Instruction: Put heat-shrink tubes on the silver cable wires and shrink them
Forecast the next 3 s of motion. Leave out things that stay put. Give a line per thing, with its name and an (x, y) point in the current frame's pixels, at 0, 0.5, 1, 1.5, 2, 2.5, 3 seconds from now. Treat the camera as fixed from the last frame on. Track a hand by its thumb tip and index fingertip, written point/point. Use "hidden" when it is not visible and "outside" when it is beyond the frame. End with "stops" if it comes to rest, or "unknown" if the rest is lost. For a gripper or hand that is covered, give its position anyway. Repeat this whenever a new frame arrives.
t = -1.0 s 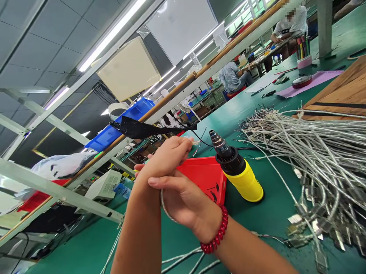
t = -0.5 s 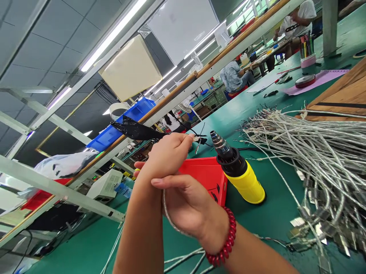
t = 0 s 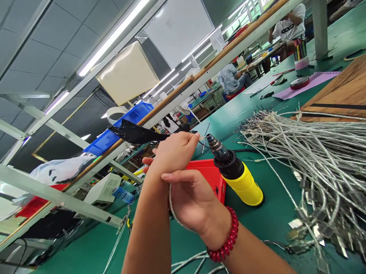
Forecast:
silver braided cable: (173, 212) (170, 217) (164, 220) (158, 229) (173, 210) (174, 212) (171, 216)
left hand: (199, 136)/(191, 153) (198, 140)/(187, 157) (195, 145)/(182, 160) (191, 148)/(181, 166) (198, 135)/(198, 146) (202, 138)/(200, 150) (200, 143)/(192, 159)
right hand: (162, 180)/(154, 162) (155, 186)/(147, 167) (149, 195)/(138, 174) (139, 210)/(129, 184) (158, 184)/(151, 168) (162, 182)/(153, 166) (158, 186)/(152, 163)

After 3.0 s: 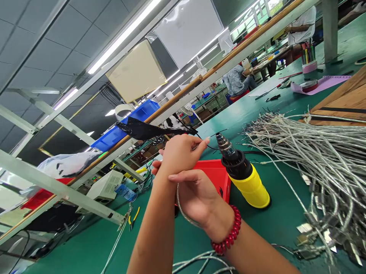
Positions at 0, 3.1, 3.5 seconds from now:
silver braided cable: (182, 211) outside outside
left hand: (210, 141)/(201, 157) (136, 236)/(164, 252) (150, 230)/(163, 252)
right hand: (170, 180)/(164, 157) (94, 273)/(111, 238) (152, 224)/(162, 215)

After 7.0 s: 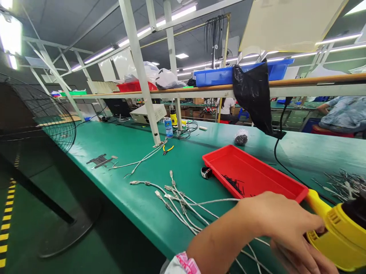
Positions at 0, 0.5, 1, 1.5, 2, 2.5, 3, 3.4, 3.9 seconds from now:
silver braided cable: hidden (274, 170) (245, 146) (279, 157) (274, 158) (273, 170) (275, 169) (273, 170) (272, 169)
black heat-shrink tube: hidden hidden hidden hidden outside outside (330, 162) (326, 164) (321, 162)
left hand: outside/(313, 238) (272, 177)/(272, 180) (253, 144)/(252, 157) (279, 154)/(269, 172) (298, 153)/(279, 181) (307, 166)/(312, 173) (310, 167)/(316, 174) (309, 169)/(315, 175) (305, 167)/(313, 172)
right hand: (284, 226)/(275, 231) (278, 213)/(256, 207) (241, 198)/(236, 194) unknown

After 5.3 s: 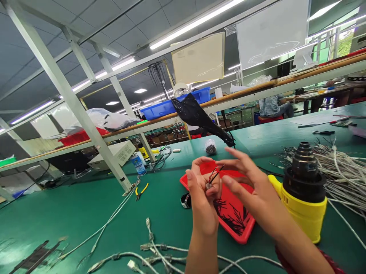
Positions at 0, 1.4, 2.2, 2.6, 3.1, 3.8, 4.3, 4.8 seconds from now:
silver braided cable: (209, 186) (223, 223) (223, 220) (225, 223) (227, 224) (227, 227) (226, 225) (224, 218)
black heat-shrink tube: (216, 174) (195, 163) (203, 164) (200, 170) (202, 171) (200, 173) (204, 164) (198, 165)
left hand: (188, 167)/(212, 163) (194, 165)/(185, 159) (201, 168)/(195, 166) (197, 166)/(195, 165) (198, 165)/(199, 164) (196, 166)/(196, 166) (203, 167)/(193, 160) (192, 163)/(193, 164)
right hand: (222, 180)/(225, 152) (212, 206)/(221, 226) (213, 204)/(216, 217) (216, 206)/(221, 226) (215, 206)/(226, 225) (218, 209)/(226, 230) (215, 207)/(222, 226) (212, 203)/(215, 218)

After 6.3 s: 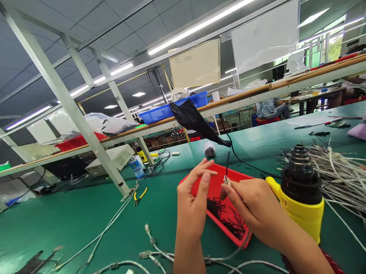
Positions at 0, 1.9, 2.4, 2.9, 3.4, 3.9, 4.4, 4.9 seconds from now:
silver braided cable: (243, 244) outside outside outside outside outside outside outside
black heat-shrink tube: (228, 163) (334, 124) (320, 140) (319, 138) outside (353, 109) (308, 128) (295, 133)
left hand: (211, 173)/(220, 174) (195, 167)/(211, 170) (221, 172)/(235, 179) (223, 172)/(238, 181) (226, 173)/(235, 179) (243, 180)/(239, 177) (241, 177)/(241, 178) (240, 176)/(243, 180)
right hand: (222, 186)/(229, 204) outside (363, 152)/outside (352, 150)/outside outside outside (362, 140)/(357, 149) (339, 148)/(340, 153)

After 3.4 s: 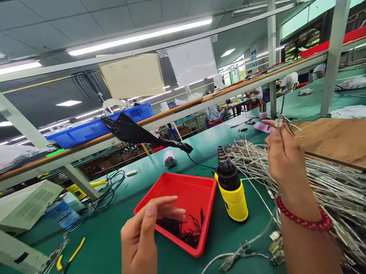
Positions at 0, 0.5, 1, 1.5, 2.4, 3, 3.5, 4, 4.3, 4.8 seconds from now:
silver braided cable: (272, 217) (284, 202) (276, 202) (272, 203) (272, 203) (270, 205) (272, 205) (275, 205) stops
black heat-shrink tube: (283, 104) (236, 123) (222, 137) (216, 141) (213, 148) (214, 146) (217, 146) (219, 146) (220, 146) (222, 146)
left hand: (154, 201)/(171, 200) (170, 203)/(173, 197) (168, 200)/(174, 198) (170, 198)/(178, 198) (163, 200)/(172, 193) (163, 199)/(171, 194) (162, 197)/(171, 191) (164, 197)/(172, 191) (163, 196)/(171, 191) (166, 195)/(174, 190)
right hand: (270, 132)/(263, 128) (255, 143)/(260, 144) (245, 142)/(246, 147) (237, 149)/(241, 152) (236, 153)/(237, 156) (234, 152)/(236, 154) (237, 154)/(240, 154) (241, 155)/(243, 155) (244, 154)/(244, 155) (246, 153)/(246, 154)

